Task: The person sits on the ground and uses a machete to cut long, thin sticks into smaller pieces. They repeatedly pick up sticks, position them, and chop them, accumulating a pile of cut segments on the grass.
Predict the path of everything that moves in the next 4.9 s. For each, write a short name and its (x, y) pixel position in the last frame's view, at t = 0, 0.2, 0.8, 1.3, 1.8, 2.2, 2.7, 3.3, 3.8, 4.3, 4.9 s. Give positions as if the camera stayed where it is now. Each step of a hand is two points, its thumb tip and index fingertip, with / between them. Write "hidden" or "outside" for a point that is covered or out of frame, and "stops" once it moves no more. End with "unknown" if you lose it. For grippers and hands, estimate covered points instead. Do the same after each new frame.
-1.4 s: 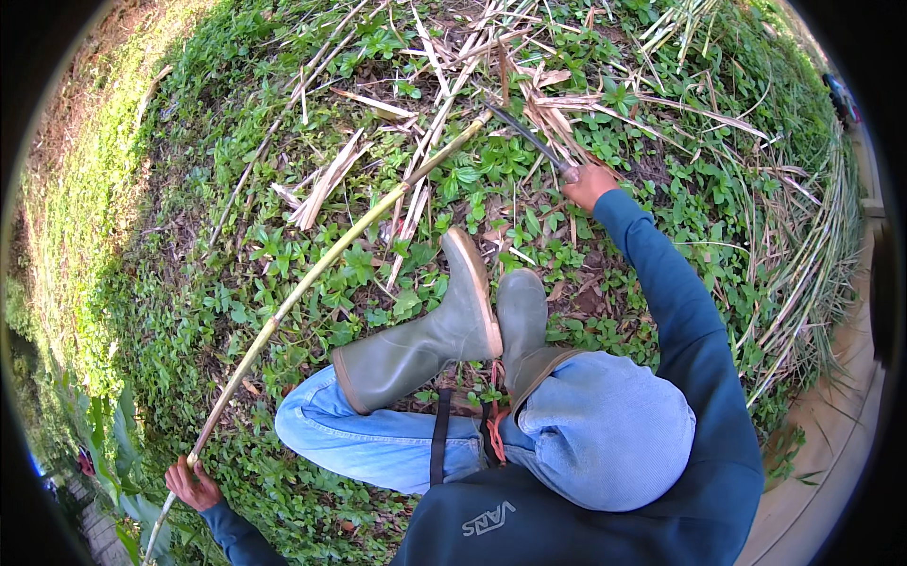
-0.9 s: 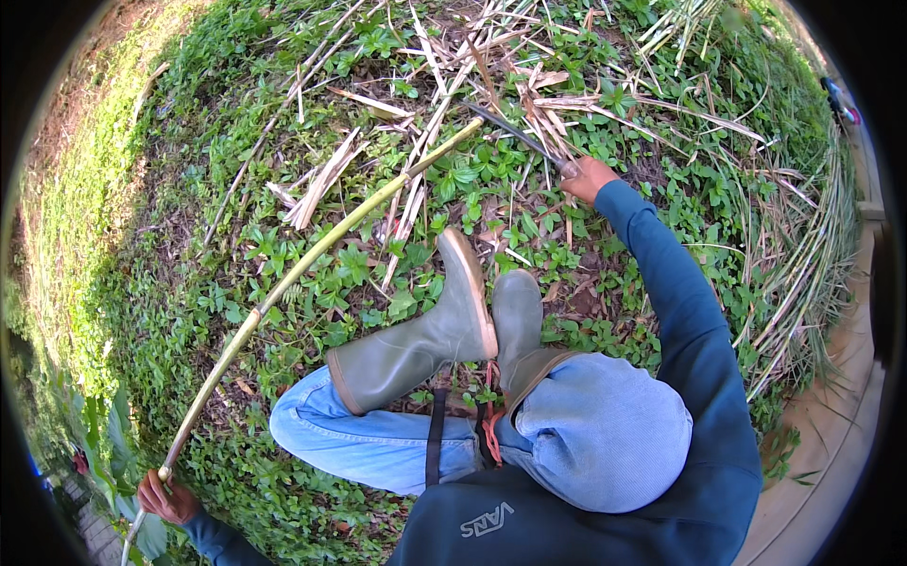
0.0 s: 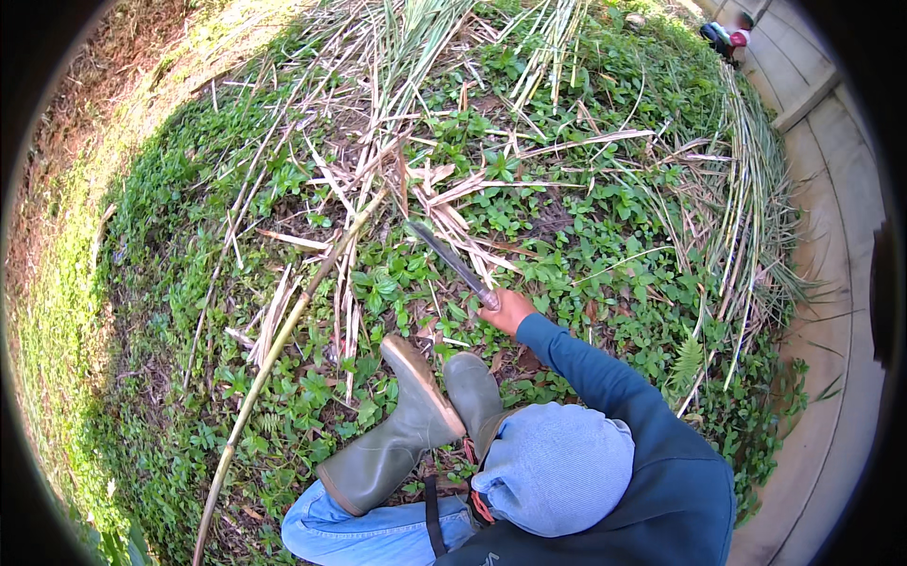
long yellow-green cane stalk: (255, 389) (216, 319) (347, 277) (353, 275) (311, 260) (252, 214) (333, 209) (365, 141) (460, 155) (430, 202) (433, 194)
machete with wooden handle: (462, 272) (478, 275) (489, 282) stops
left hand: outside (190, 565)/(176, 559) (312, 344)/(307, 315) (291, 553)/(251, 531) (286, 564)/(260, 554) (213, 478)/(199, 472) (255, 442)/(254, 460) (297, 290)/(297, 287) (362, 303)/(360, 298) (330, 414)/(323, 417) (325, 420)/(320, 426)
right hand: (480, 310)/(492, 304) (502, 312)/(514, 298) (335, 323)/(327, 322) (339, 290)/(335, 290) (336, 187)/(331, 192) (357, 224)/(356, 220) (519, 257)/(510, 261) (380, 345)/(376, 349) (449, 288)/(442, 296) (393, 263)/(390, 269) (393, 251)/(389, 253)

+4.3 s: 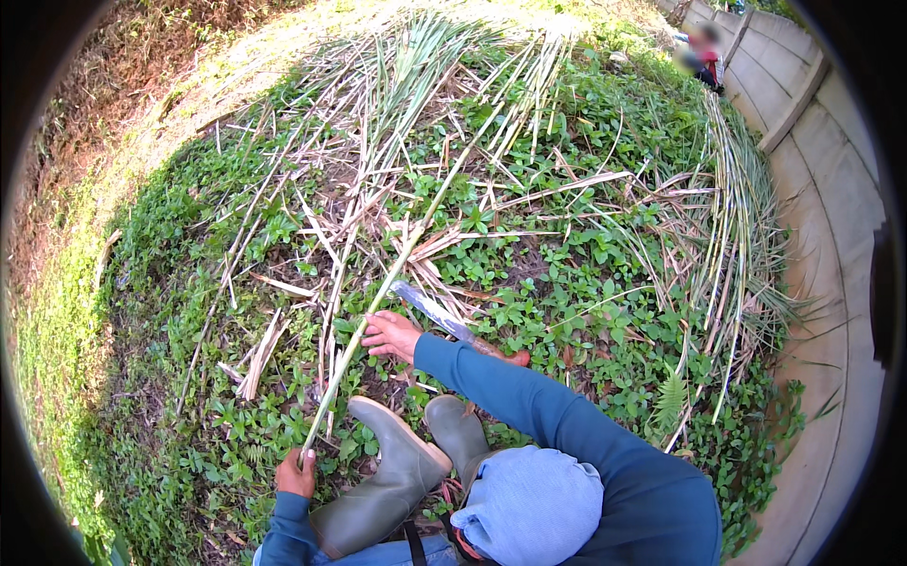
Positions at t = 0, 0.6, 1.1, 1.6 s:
long yellow-green cane stalk: (404, 255) (403, 248) (445, 246) (456, 256)
left hand: (311, 452)/(306, 455) (305, 457)/(302, 462) (367, 428)/(359, 423) (389, 449)/(380, 458)
right hand: (368, 313)/(368, 319) (367, 302)/(364, 303) (434, 270)/(426, 273) (413, 333)/(412, 340)

